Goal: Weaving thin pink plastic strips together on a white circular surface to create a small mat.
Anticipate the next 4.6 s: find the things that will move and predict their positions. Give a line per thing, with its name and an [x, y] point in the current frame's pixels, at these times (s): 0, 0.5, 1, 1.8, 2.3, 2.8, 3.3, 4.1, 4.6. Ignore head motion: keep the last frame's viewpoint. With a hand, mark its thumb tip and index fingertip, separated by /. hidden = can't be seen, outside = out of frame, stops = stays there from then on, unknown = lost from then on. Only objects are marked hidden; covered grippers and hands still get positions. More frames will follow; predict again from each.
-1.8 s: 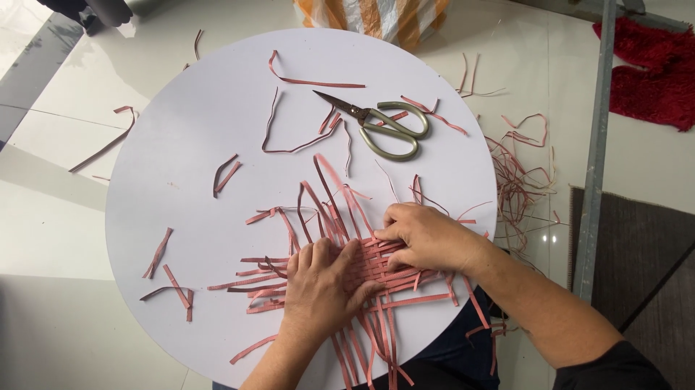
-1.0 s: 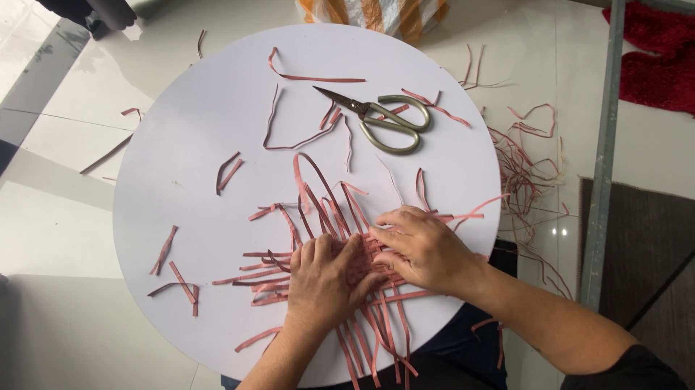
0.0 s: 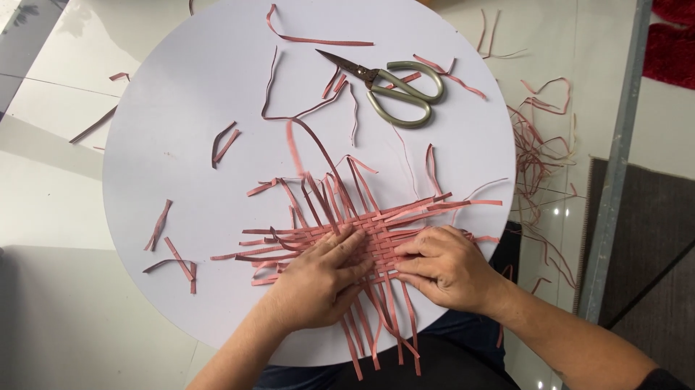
pink woven strip mat: [371, 245] [370, 240] [355, 247] [341, 253] [357, 255] [355, 254] [342, 264] stops
left hand: [359, 285]/[371, 260] [359, 275]/[372, 259] [352, 277]/[358, 258] [312, 295]/[322, 279] [330, 297]/[335, 285] [406, 319]/[366, 287] [399, 321]/[362, 293] [378, 314]/[343, 298] [355, 312]/[325, 299]
right hand: [396, 274]/[395, 270] [395, 268]/[397, 267] [372, 279]/[368, 263] [370, 280]/[366, 266] [403, 276]/[395, 265] [391, 274]/[392, 257] [320, 258]/[315, 258] [330, 256]/[300, 259] [322, 253]/[316, 261]

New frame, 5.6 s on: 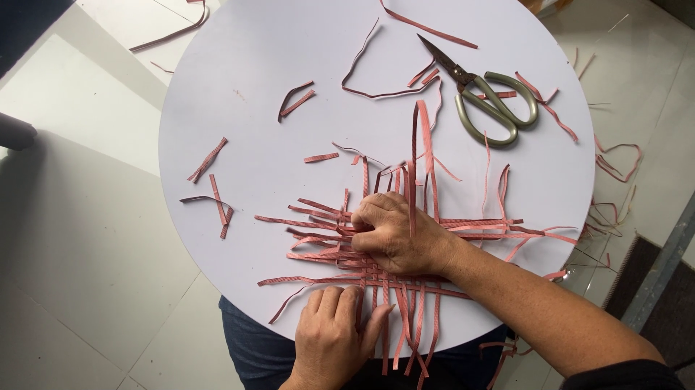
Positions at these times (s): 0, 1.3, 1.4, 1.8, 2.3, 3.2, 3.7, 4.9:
pink woven strip mat: [387, 251] [391, 250] [390, 250] [390, 259] [403, 257] [423, 259] [423, 261] [417, 255]
left hand: [389, 302]/[356, 294] [389, 303]/[361, 296] [390, 305]/[362, 297] [388, 313]/[361, 304] [396, 331]/[388, 313] [434, 254]/[439, 232] [434, 258]/[451, 219] [430, 254]/[447, 223]
right hand: [368, 238]/[363, 249] [381, 231]/[365, 225] [381, 234]/[366, 226] [381, 240]/[351, 235] [409, 317]/[433, 258] [442, 262]/[453, 226] [440, 260]/[453, 221] [525, 221]/[527, 228]

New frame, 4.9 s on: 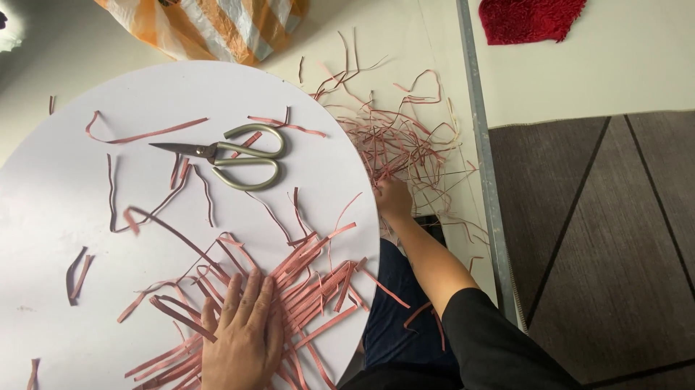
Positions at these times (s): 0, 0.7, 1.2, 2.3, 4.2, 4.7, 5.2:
long pink plastic strip: hidden hidden [445, 143] [316, 308] outside outside [303, 350]
left hand: [277, 313]/[271, 278] [276, 316]/[261, 287] [260, 325]/[249, 313] [251, 340]/[249, 324] outside outside outside
right hand: [382, 193]/[386, 199] [364, 189]/[369, 189] [387, 177]/[386, 178] [384, 274]/[355, 191] unknown

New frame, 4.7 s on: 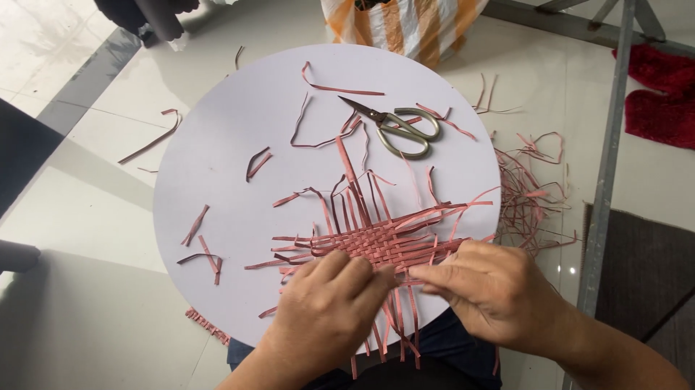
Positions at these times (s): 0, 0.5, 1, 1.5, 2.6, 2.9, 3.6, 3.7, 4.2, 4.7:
long pink plastic strip: [432, 260] [495, 228] [419, 207] [403, 211] [401, 213] [433, 205] [448, 207] stops
left hand: [387, 274]/[387, 275] [382, 248]/[388, 248] [377, 231]/[379, 214] [374, 228]/[368, 206] [372, 223]/[370, 220] [371, 225]/[368, 221] [368, 221]/[366, 222] [365, 224]/[363, 225] [362, 229]/[362, 232] [350, 206]/[351, 206]
right hand: [427, 286]/[414, 269] [435, 256]/[426, 249] [437, 205]/[445, 215] [418, 211]/[421, 219] [411, 212]/[408, 215] [390, 220]/[393, 222] [384, 224]/[383, 217] [382, 226]/[385, 218] [377, 226]/[372, 220] [369, 222]/[372, 225]

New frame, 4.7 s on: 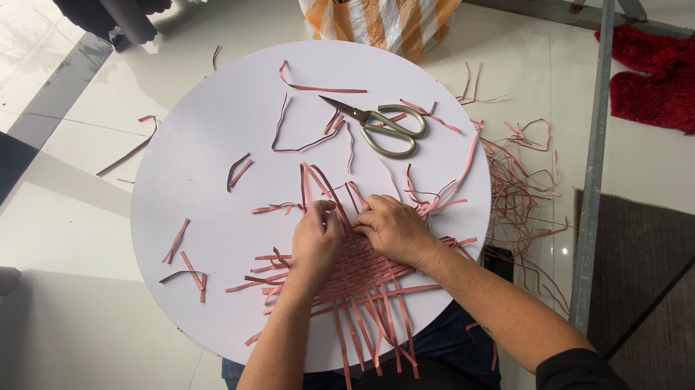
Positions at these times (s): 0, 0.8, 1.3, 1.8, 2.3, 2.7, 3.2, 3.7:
left hand: [333, 211]/[336, 210] [323, 202]/[324, 204] [337, 211]/[330, 221] [325, 220]/[329, 212] [322, 197]/[316, 218] [333, 221]/[334, 219] [338, 222]/[336, 223] [340, 220]/[335, 230]

